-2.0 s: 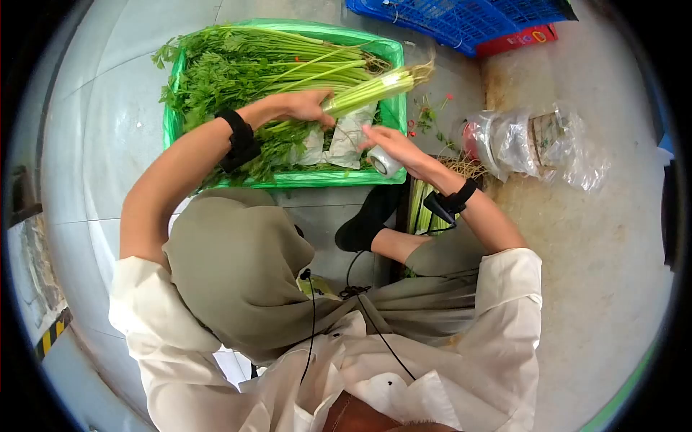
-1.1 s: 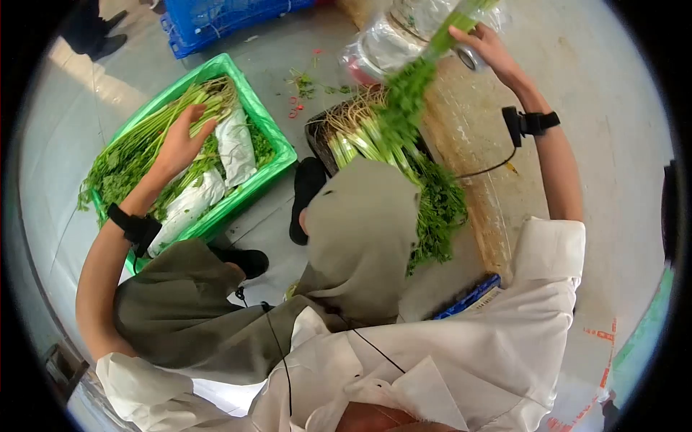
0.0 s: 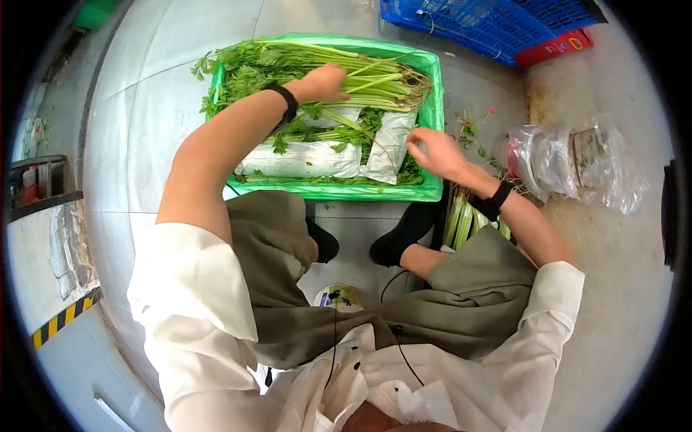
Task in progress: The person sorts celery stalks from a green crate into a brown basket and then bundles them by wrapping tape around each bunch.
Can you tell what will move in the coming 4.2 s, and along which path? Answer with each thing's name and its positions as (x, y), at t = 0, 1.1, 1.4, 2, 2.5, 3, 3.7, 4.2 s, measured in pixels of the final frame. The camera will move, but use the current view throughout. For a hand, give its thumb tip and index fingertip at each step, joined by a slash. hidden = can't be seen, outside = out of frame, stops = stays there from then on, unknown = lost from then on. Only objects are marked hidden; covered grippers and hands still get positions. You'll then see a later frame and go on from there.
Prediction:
roll of clear tape: (418, 149) (415, 162) (415, 166) (416, 168) (414, 172) (414, 174) stops
single celery stalk: (330, 85) (322, 35) (306, 41) (324, 40) hidden hidden hidden hidden
left hand: (344, 96)/(343, 74) (338, 38)/(341, 29) (319, 51)/(322, 37) (319, 44)/(329, 35) (377, 83)/(374, 70) (365, 78)/(362, 64) (352, 90)/(355, 72) (361, 90)/(358, 76)
right hand: (412, 142)/(412, 138) (405, 148)/(401, 149) (405, 153)/(402, 155) (405, 157)/(402, 157) (403, 162)/(400, 162) (405, 164)/(401, 164) stops

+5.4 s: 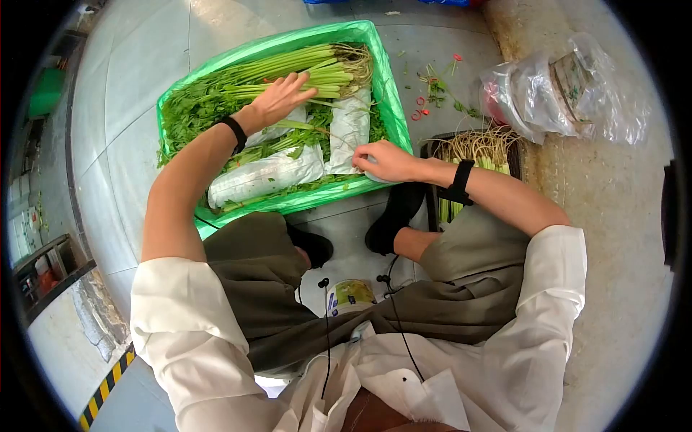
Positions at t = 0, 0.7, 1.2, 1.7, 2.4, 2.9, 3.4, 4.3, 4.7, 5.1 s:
left hand: (294, 94)/(313, 84) (306, 81)/(307, 67) (302, 97)/(313, 85) (291, 99)/(297, 87) (301, 91)/(311, 71) (301, 97)/(300, 73) (295, 88)/(303, 74) (296, 97)/(299, 77) (298, 89)/(301, 77) (299, 91)/(298, 67)

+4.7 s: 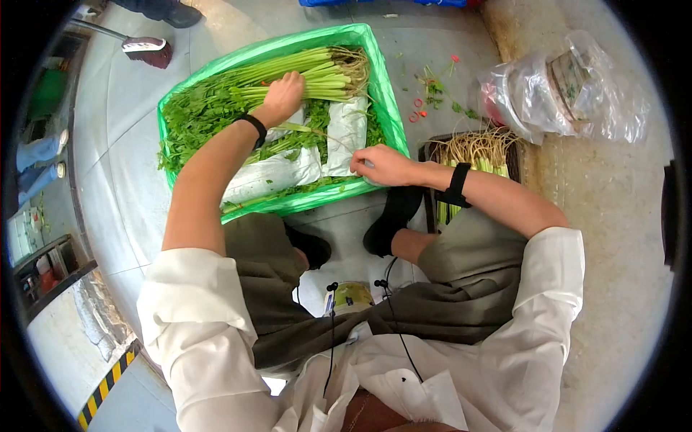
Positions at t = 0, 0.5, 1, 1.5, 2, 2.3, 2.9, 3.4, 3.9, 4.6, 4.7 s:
roll of clear tape: (370, 170) (369, 170) (367, 172) (366, 171) (365, 172) (365, 172) (324, 112) (322, 162) (332, 161) stops
leafy celery bunch with long roots: (279, 91) (275, 87) (280, 107) (282, 106) (281, 103) (281, 94) (261, 65) (275, 155) (291, 152) stops
left hand: (296, 92)/(298, 80) (295, 94)/(294, 70) (296, 110)/(305, 91) (296, 105)/(306, 92) (298, 109)/(302, 85) (300, 100)/(299, 85) (280, 64)/(282, 53) (301, 158)/(298, 121) (317, 121)/(313, 120) (323, 116)/(320, 116) (320, 112)/(318, 115)
right hand: (356, 164)/(354, 164) (355, 165)/(354, 166) (353, 167)/(351, 169) (353, 167)/(353, 170) (352, 168)/(351, 168) (352, 169)/(352, 170) (317, 59)/(314, 71) (307, 129)/(310, 133) (320, 129)/(316, 130) (327, 119)/(329, 121) (328, 119)/(328, 119)

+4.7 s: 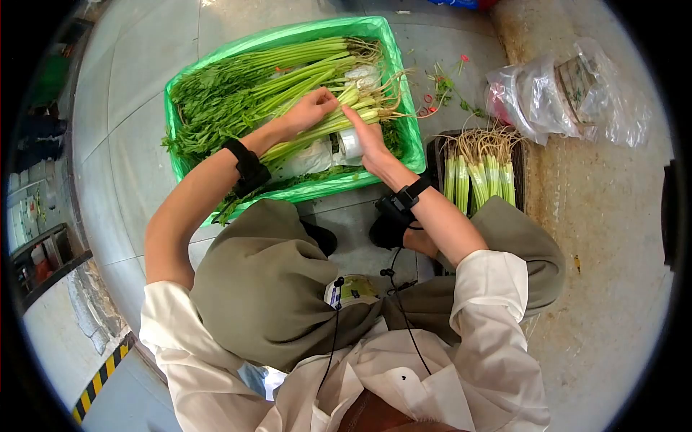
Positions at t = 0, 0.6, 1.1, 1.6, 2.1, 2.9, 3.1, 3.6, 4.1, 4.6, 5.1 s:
roll of clear tape: (347, 145) (354, 151) (372, 130) (370, 136) (376, 140) (386, 146) (369, 138) (374, 133) (371, 132) (389, 125) (366, 130)
leafy celery bunch with long roots: (309, 134) (309, 138) (313, 109) (311, 116) (314, 118) (305, 108) (310, 116) (307, 115) (311, 115) (310, 111) (312, 120)
left hand: (337, 99)/(335, 102) (351, 130)/(334, 104) (335, 118)/(336, 108) (339, 113)/(333, 99) (344, 125)/(336, 102) (334, 109)/(327, 106) (341, 120)/(336, 109) (337, 123)/(331, 103) (344, 129)/(338, 100) (338, 115)/(330, 108) (359, 114)/(353, 112)
right hand: (345, 106)/(344, 107) (351, 101)/(345, 113) (356, 84)/(351, 112) (351, 92)/(353, 114) (387, 89)/(387, 83) (352, 123)/(364, 114) (347, 99)/(349, 122) (353, 93)/(352, 111) (355, 92)/(351, 110) (369, 77)/(366, 107) (357, 83)/(363, 98)

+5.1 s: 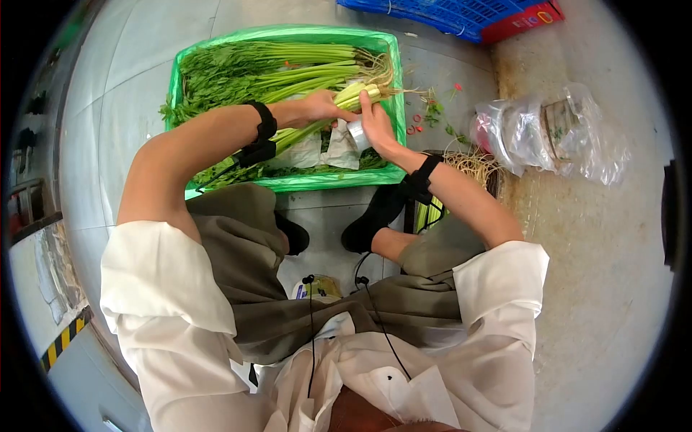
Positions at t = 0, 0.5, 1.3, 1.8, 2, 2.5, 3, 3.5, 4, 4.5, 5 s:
roll of clear tape: (360, 134) (355, 135) (371, 124) (368, 124) (369, 126) (367, 124) (374, 115) (378, 124) (368, 92) (358, 88) (369, 105)
leafy celery bunch with long roots: (313, 116) (311, 109) (316, 111) (314, 111) (316, 112) (314, 111) (317, 107) (320, 112) (326, 128) (326, 131) (315, 114)
left hand: (358, 117)/(352, 116) (348, 109)/(345, 104) (358, 115)/(350, 111) (356, 116)/(354, 109) (356, 119)/(352, 112) (352, 116)/(352, 106) (347, 111)/(348, 99) (348, 117)/(349, 100) (352, 139)/(354, 112) (351, 146)/(358, 128) (349, 130)/(351, 122)
right hand: (362, 90)/(362, 105) (338, 115)/(339, 116) (367, 104)/(360, 107) (362, 105)/(359, 105) (363, 110)/(361, 108) (358, 107)/(359, 106) (363, 118)/(366, 121) (369, 132)/(375, 116) (365, 60)/(348, 79) (365, 79)/(357, 89) (375, 113)/(362, 105)

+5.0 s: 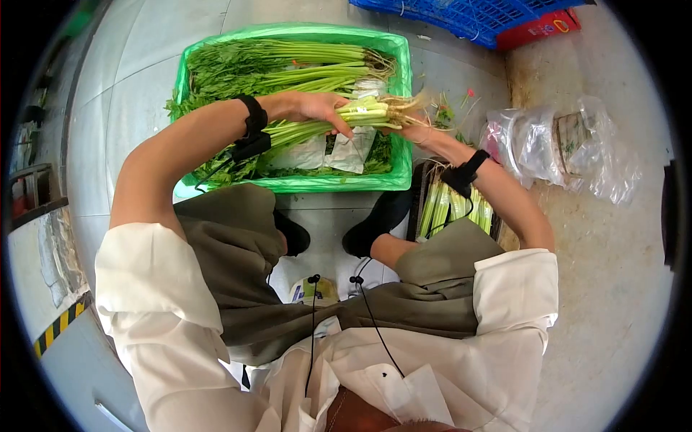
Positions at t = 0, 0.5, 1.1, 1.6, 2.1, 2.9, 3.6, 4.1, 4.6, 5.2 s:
roll of clear tape: (374, 109) (384, 126) (364, 98) (372, 110) (375, 120) (374, 103) (355, 99) (366, 123) (379, 101) hidden
leafy celery bunch with long roots: (318, 117) (322, 105) (332, 134) (328, 131) (325, 104) (336, 115) (316, 145) (310, 113) (328, 124) (311, 120)
left hand: (352, 134)/(355, 126) (348, 109)/(349, 102) (351, 142)/(357, 123) (353, 143)/(359, 113) (356, 114)/(358, 91) (356, 120)/(354, 105) (339, 153)/(338, 136) (341, 116)/(341, 101) (340, 124)/(336, 115) (339, 123)/(340, 106)
right hand: (380, 117)/(367, 108) (369, 128)/(374, 123) (368, 76)/(353, 89) (389, 121)/(373, 117) (387, 109)/(370, 106) (362, 87)/(360, 82) (365, 91)/(348, 94) (357, 128)/(359, 114) (376, 77)/(365, 82) (376, 125)/(364, 112)

